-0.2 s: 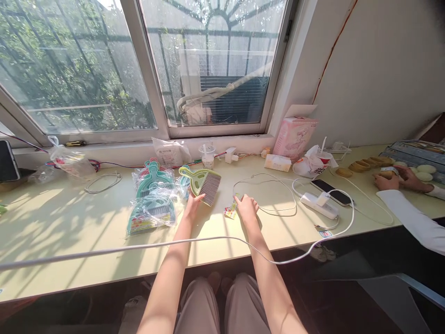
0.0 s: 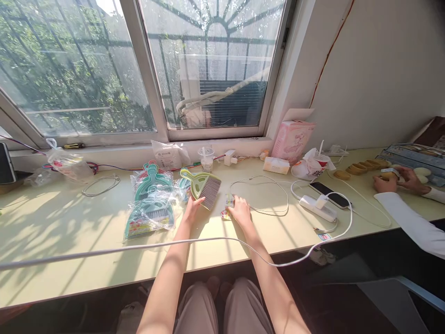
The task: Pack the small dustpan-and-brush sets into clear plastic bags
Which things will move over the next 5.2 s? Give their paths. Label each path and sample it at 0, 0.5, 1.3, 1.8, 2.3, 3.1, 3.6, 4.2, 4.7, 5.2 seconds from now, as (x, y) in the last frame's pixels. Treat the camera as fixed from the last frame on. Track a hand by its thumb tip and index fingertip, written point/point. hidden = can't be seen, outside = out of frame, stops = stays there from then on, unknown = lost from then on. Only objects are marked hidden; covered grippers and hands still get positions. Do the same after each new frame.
green dustpan-and-brush set: (204, 186) (203, 186) (216, 195) (214, 194) (217, 193) (216, 192) (218, 192) (222, 186) (217, 196) (215, 202)
yellow printed label card: (228, 207) (226, 210) (222, 198) (218, 198) (222, 200) (221, 199) (223, 197) (228, 192) (222, 199) (220, 203)
clear plastic bag: (155, 205) (155, 205) (155, 205) (155, 205) (155, 205) (155, 205) (155, 205) (161, 193) (179, 196) (179, 196)
left hand: (208, 196)/(200, 186) (205, 196)/(197, 187) (217, 199)/(214, 194) (214, 203)/(209, 194) (215, 204)/(211, 193) (214, 204)/(209, 193) (188, 201)/(189, 191) (177, 193)/(182, 187) (186, 197)/(188, 196) (183, 195)/(185, 191)
right hand: (229, 207)/(232, 197) (228, 214)/(221, 199) (220, 200)/(227, 196) (222, 199)/(231, 194) (222, 198)/(227, 193) (220, 199)/(224, 196) (223, 195)/(227, 193) (226, 194)/(232, 192) (224, 200)/(227, 195) (222, 204)/(223, 199)

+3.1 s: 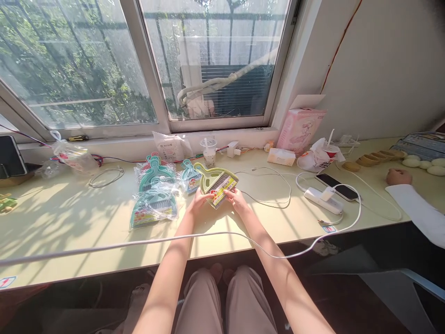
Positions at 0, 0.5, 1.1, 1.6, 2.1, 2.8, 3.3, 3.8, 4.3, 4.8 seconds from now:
green dustpan-and-brush set: (218, 184) (220, 183) (224, 177) (219, 188) (217, 193) (218, 187) (216, 180) (219, 179) stops
yellow printed label card: (222, 190) (225, 189) (229, 183) (225, 191) (223, 194) (220, 189) (221, 187) (224, 186) (223, 184) (225, 189)
clear plastic bag: (159, 195) (159, 195) (161, 184) (181, 187) (180, 187) (198, 176) (213, 175) (219, 176) (219, 177) (221, 180)
left hand: (216, 195)/(211, 184) (190, 192)/(190, 183) (178, 184)/(183, 178) (188, 189)/(190, 188) (185, 186)/(187, 182) (204, 186)/(207, 185) (196, 176)/(199, 172) (214, 187)/(212, 184) (220, 194)/(216, 181) (219, 196)/(214, 180)
right hand: (222, 191)/(227, 187) (225, 187)/(229, 184) (228, 185)/(234, 184) (226, 191)/(229, 186) (224, 195)/(225, 190) (221, 190)/(225, 187) (223, 190)/(226, 185) (224, 187)/(229, 184) (224, 188)/(228, 186) (230, 182)/(230, 185)

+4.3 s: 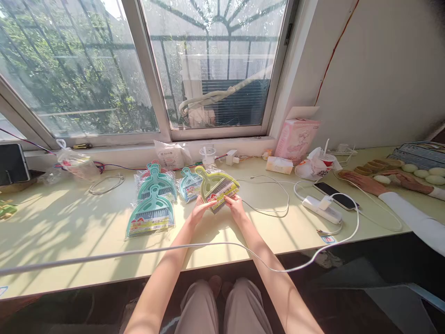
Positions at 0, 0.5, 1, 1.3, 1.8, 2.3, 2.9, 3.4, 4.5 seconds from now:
green dustpan-and-brush set: (217, 186) (219, 189) (219, 189) (218, 191) (220, 188) (221, 191) (205, 188) (209, 192) hidden
yellow printed label card: (222, 192) (223, 197) (224, 198) (223, 199) (224, 196) (223, 199) (209, 197) (212, 199) hidden
clear plastic bag: (216, 186) (219, 189) (219, 189) (218, 191) (220, 190) (220, 193) (207, 191) (210, 194) hidden
left hand: (218, 202)/(214, 189) (217, 205)/(212, 188) (218, 204)/(212, 188) (217, 202)/(211, 189) (218, 198)/(220, 195) (220, 204)/(218, 198) (200, 196)/(197, 198) unknown

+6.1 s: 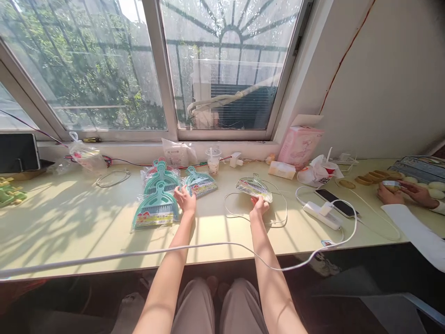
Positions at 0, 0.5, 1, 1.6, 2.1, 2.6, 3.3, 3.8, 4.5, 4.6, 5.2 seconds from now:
green dustpan-and-brush set: (253, 187) (265, 190) stops
yellow printed label card: (254, 194) (267, 196) stops
clear plastic bag: (253, 188) (265, 191) stops
small teal dustpan: (198, 182) (198, 182) (202, 184) (219, 186) (213, 180) (214, 183) (216, 192) (220, 182) (211, 183) (210, 182) (226, 191)
small teal brush: (200, 184) (200, 184) (203, 186) (220, 188) (214, 182) (216, 186) (219, 191) (222, 185) (213, 186) (212, 186) (229, 191)
yellow printed label card: (203, 190) (203, 190) (206, 192) (212, 191) (217, 190) (224, 191) (226, 195) (230, 193) (225, 203) (223, 203) hidden
clear plastic bag: (200, 185) (200, 185) (203, 187) (218, 188) (214, 185) (208, 183) (184, 187) (180, 182) stops
left hand: (193, 191)/(188, 186) (193, 193)/(186, 188) (194, 198)/(190, 191) (213, 196)/(214, 192) (204, 185)/(206, 184) (208, 187)/(210, 189) (164, 185)/(172, 180) (211, 191)/(215, 189) (200, 185)/(201, 183) (201, 185)/(201, 183) (223, 203)/(222, 193)
right hand: (259, 194)/(258, 196) (259, 193)/(272, 186) (228, 202)/(219, 195) (226, 205)/(213, 197) (217, 208)/(212, 204) (219, 194)/(220, 195) (226, 194)/(229, 197) (227, 194)/(231, 195) (229, 197)/(235, 190) (231, 194)/(232, 191) (226, 193)/(226, 190)

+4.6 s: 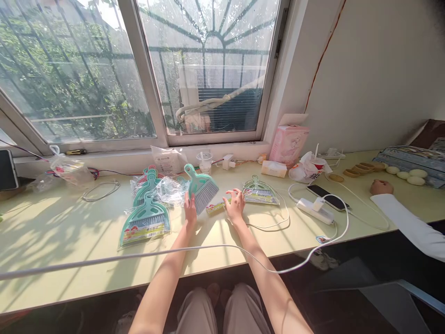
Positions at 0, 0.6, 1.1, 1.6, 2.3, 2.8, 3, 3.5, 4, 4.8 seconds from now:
small teal dustpan: (201, 188) (217, 197) (220, 197) (217, 197) (194, 187) (215, 197) (217, 197) (217, 194) (219, 198) (219, 200)
small teal brush: (203, 192) (219, 197) (221, 198) (219, 199) (216, 205) (219, 197) (219, 198) (217, 196) (219, 200) (219, 202)
left hand: (193, 191)/(194, 189) (216, 208)/(215, 197) (219, 209)/(217, 198) (212, 205)/(212, 199) (180, 191)/(186, 194) (210, 205)/(211, 199) (213, 208)/(212, 199) (208, 200)/(209, 199) (211, 200)/(213, 199) (211, 200)/(211, 202)
right hand: (225, 198)/(226, 195) (218, 198)/(219, 194) (219, 197)/(219, 199) (219, 197)/(218, 199) (219, 197)/(216, 198) (220, 196)/(218, 197) (222, 195)/(220, 197) (228, 191)/(231, 187) (228, 192)/(229, 192) (229, 192)/(228, 195)

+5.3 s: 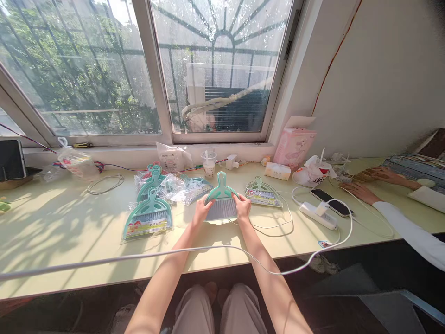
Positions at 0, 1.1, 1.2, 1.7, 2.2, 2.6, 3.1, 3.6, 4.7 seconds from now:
small teal dustpan: (222, 199) (225, 199) (223, 198) (203, 188) (202, 188) (213, 191) stops
small teal brush: (222, 201) (225, 202) (223, 200) (205, 191) (204, 190) (214, 193) stops
yellow printed label card: hidden hidden hidden (220, 205) (231, 194) (218, 193) (219, 197) stops
left hand: (214, 200)/(214, 201) (219, 202)/(217, 203) (216, 199)/(214, 200) (194, 190)/(192, 188) (193, 192)/(193, 190) (205, 192)/(205, 197) (212, 195)/(209, 193) (212, 195)/(207, 195) (211, 197)/(206, 191)
right hand: (234, 191)/(231, 195) (235, 191)/(233, 192) (240, 190)/(237, 187) (216, 213)/(213, 209) (239, 192)/(235, 193) (220, 200)/(215, 200) (219, 200)/(215, 201) (217, 202)/(214, 202) (229, 194)/(224, 192)

